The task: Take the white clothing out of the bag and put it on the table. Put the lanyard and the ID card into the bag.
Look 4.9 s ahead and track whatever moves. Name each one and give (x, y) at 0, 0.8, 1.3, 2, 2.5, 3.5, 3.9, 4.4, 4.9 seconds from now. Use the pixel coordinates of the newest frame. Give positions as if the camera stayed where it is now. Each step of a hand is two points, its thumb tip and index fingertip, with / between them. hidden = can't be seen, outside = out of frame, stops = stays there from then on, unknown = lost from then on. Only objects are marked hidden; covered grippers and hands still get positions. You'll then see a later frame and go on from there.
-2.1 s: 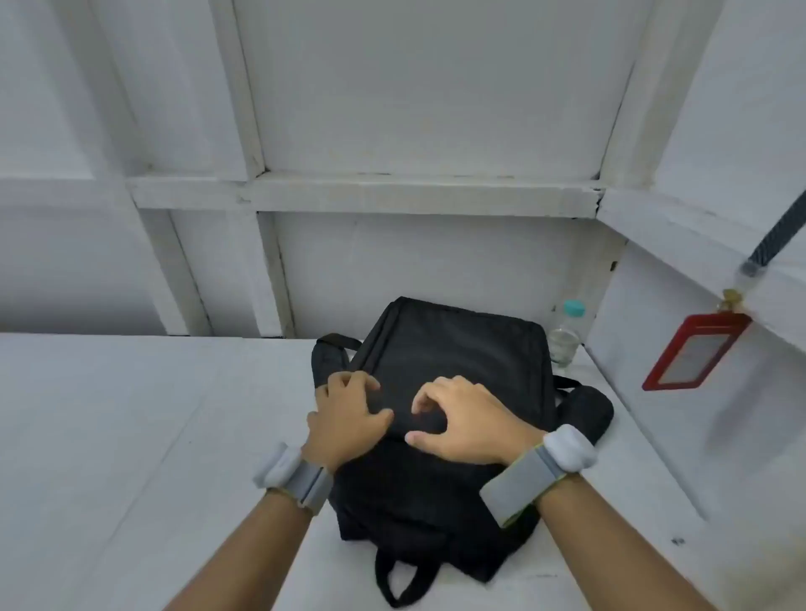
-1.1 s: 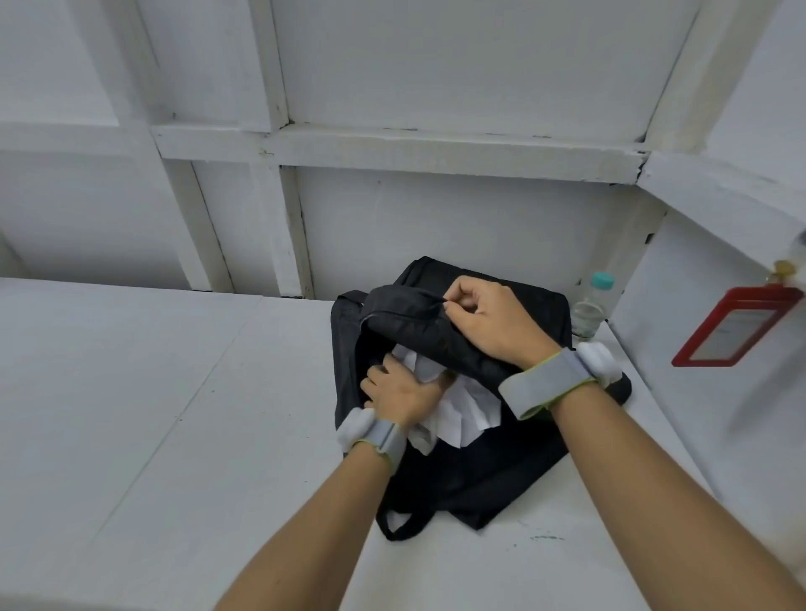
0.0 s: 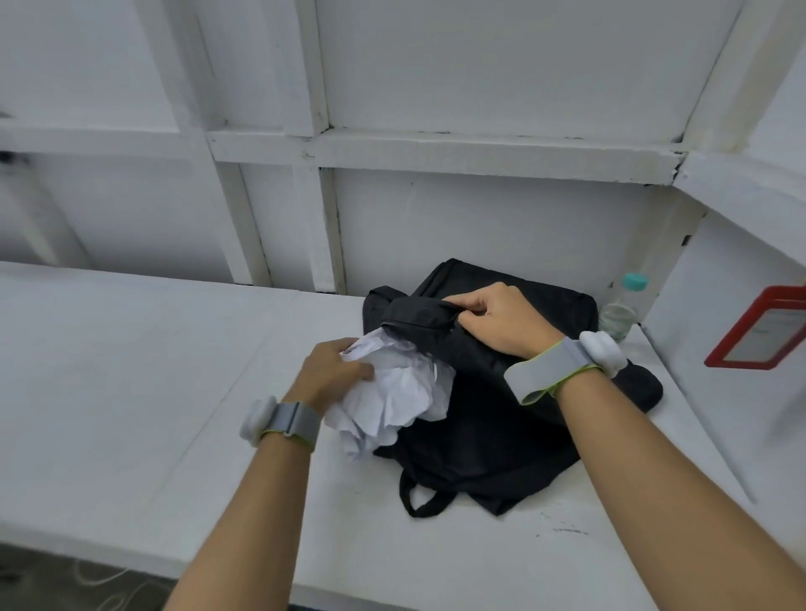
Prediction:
black backpack: (497, 375) (467, 377) (498, 380) stops
white clothing: (390, 391) (279, 396) (341, 339) stops
red ID card holder with striped lanyard: (763, 330) (763, 330) (763, 330) (763, 330) (744, 338) (709, 238) (589, 287) (511, 360) (508, 342)
left hand: (372, 372)/(375, 359) (286, 395)/(261, 389) (342, 348)/(345, 328) outside outside outside (691, 68)/(712, 91) (460, 290)/(436, 301) (485, 300)/(481, 323)
right hand: (467, 316)/(436, 306) (435, 354)/(411, 345) (413, 349)/(401, 346) outside outside outside (584, 241)/(594, 233) (517, 342)/(514, 323) (509, 314)/(516, 287)

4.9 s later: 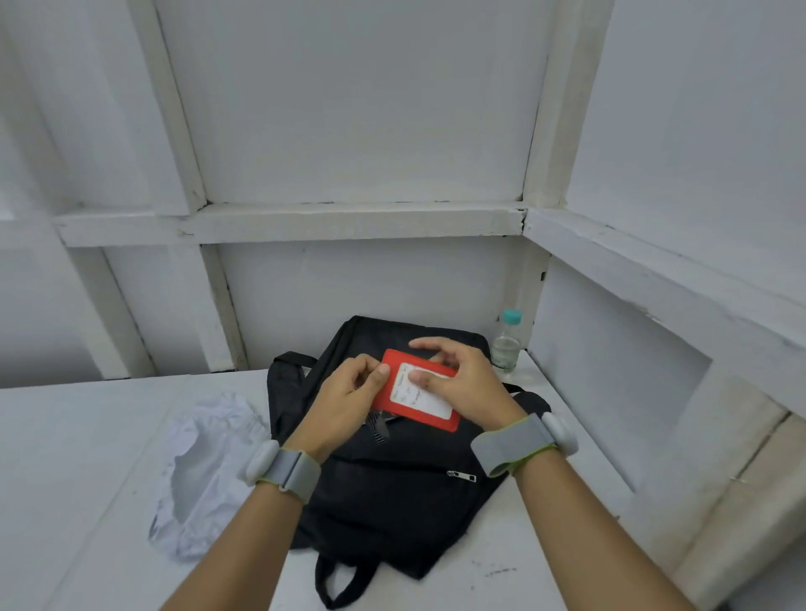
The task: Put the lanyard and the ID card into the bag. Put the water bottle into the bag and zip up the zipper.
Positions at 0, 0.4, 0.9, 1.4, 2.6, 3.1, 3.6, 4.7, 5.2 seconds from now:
black backpack: (393, 454) (393, 454) (393, 454) (393, 454) (393, 454) (393, 454) (391, 436) (402, 437) (406, 426)
red ID card holder with striped lanyard: (419, 391) (426, 339) (399, 410) (401, 392) (407, 370) (369, 404) (354, 411) hidden hidden
left hand: (386, 361)/(386, 383) (374, 352)/(405, 371) (381, 376)/(367, 394) (372, 376)/(366, 396) (401, 359)/(396, 362) (363, 388)/(362, 393) (339, 400)/(340, 403) (393, 415)/(383, 431) (401, 401)/(406, 395)
right hand: (410, 370)/(413, 342) (454, 325)/(445, 334) (404, 395)/(405, 395) (405, 363)/(400, 370) (418, 352)/(416, 351) (401, 396)/(402, 399) (402, 447)/(389, 437) (400, 394)/(402, 386) (414, 391)/(423, 387)

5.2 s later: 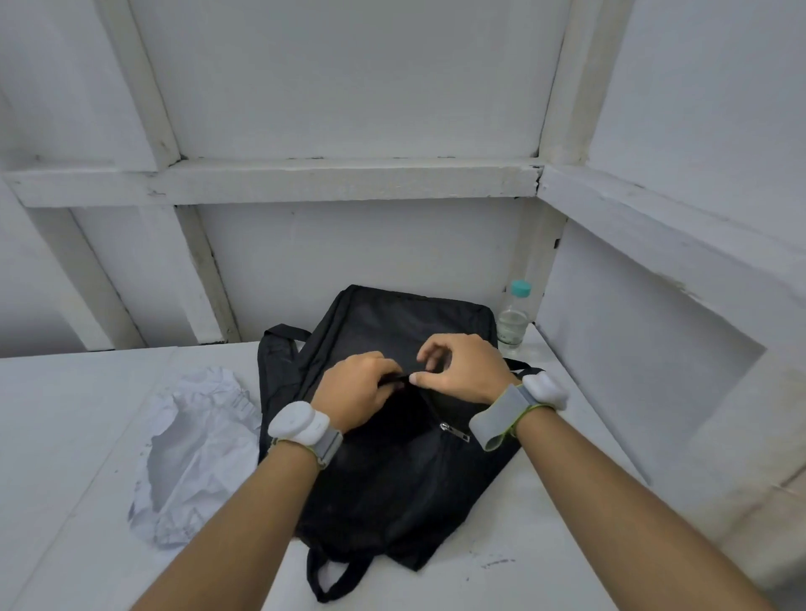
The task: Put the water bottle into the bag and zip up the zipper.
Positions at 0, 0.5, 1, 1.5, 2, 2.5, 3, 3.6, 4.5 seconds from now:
black backpack: (397, 416) (409, 414) (410, 419) (390, 423) (391, 419) (399, 416) (389, 401) (387, 405) (390, 414)
clear water bottle with teal cap: (514, 316) (509, 308) (480, 295) (400, 389) (406, 410) (411, 427) hidden hidden hidden
left hand: (396, 381)/(402, 374) (412, 360)/(420, 357) (413, 367)/(419, 364) (394, 369)/(398, 356) (391, 377)/(395, 357) (399, 393)/(409, 404) (483, 447)/(474, 429) (460, 435)/(447, 449) (301, 418)/(285, 408)
right hand: (410, 371)/(420, 366) (506, 299)/(518, 282) (481, 269)/(487, 246) (397, 392)/(381, 364) (419, 402)/(404, 395) (460, 394)/(437, 401) (495, 404)/(517, 397) (488, 419)/(504, 404) (488, 418)/(506, 399)

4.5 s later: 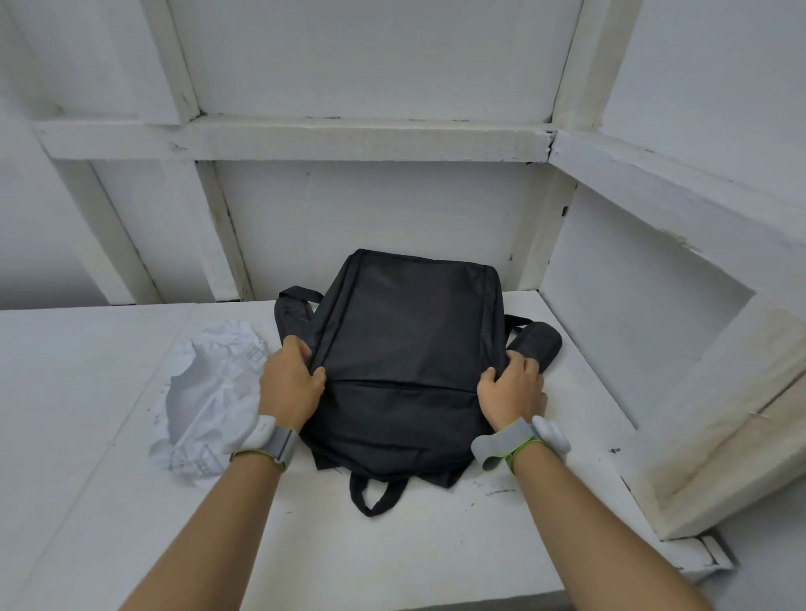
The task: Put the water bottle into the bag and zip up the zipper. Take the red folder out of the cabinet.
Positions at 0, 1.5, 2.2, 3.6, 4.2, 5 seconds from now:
black backpack: (403, 363) (655, 561) hidden hidden hidden hidden
left hand: (319, 365)/(305, 355) outside outside outside outside unknown
right hand: (493, 370)/(510, 355) outside outside outside outside unknown

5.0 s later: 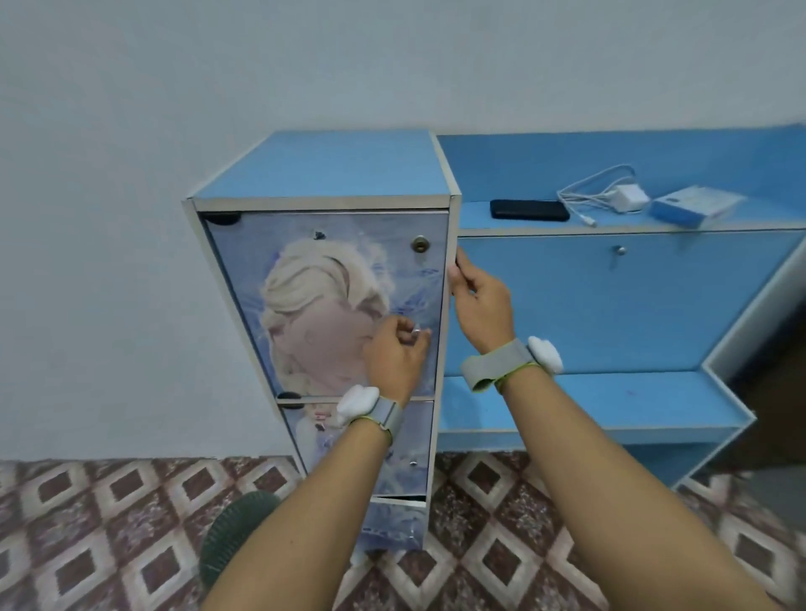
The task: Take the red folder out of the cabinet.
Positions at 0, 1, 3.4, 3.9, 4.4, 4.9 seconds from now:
cabinet door with Elsa picture: (334, 305) (220, 382) (159, 368) (159, 368) (159, 368) (169, 350)
red folder: hidden (372, 295) (363, 293) (381, 353) (385, 422) (412, 448)
left hand: (428, 328)/(415, 335) (159, 512)/(179, 491) (350, 330)/(359, 328) (341, 405)/(349, 385) (294, 450)/(280, 420) (114, 460)/(54, 459)
right hand: (454, 267)/(455, 245) (447, 286)/(449, 260) (377, 252)/(382, 247) (436, 348)/(441, 344) (437, 418)/(442, 396) (470, 462)/(478, 438)

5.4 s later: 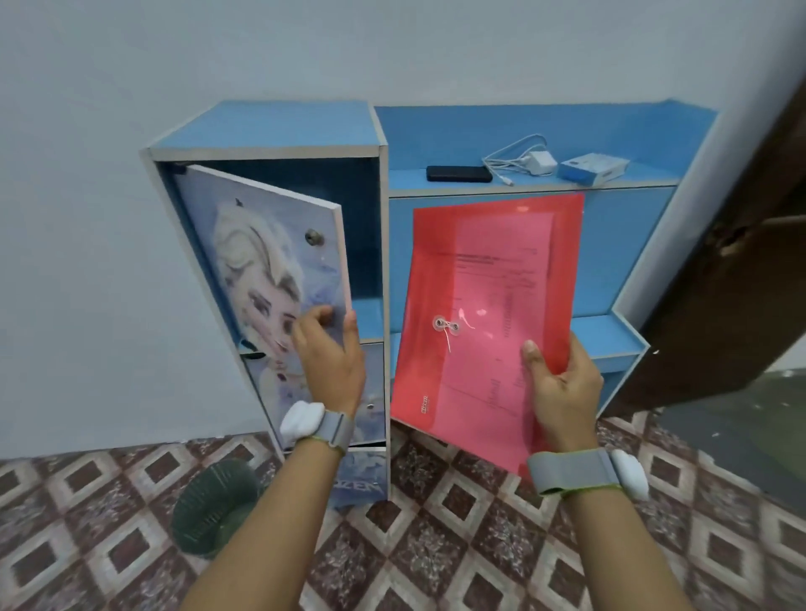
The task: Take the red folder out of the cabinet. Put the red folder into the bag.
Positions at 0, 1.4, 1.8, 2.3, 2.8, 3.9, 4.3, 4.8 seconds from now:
cabinet door with Elsa picture: (277, 277) (309, 249) hidden hidden hidden hidden hidden hidden
red folder: (486, 330) (539, 292) (676, 274) outside outside outside outside outside
left hand: (345, 312)/(331, 314) (472, 289)/(475, 287) (602, 271)/(605, 264) (800, 249)/outside outside outside outside outside
right hand: (529, 338)/(534, 324) (587, 297)/(595, 284) (733, 285)/(740, 274) outside outside outside outside outside

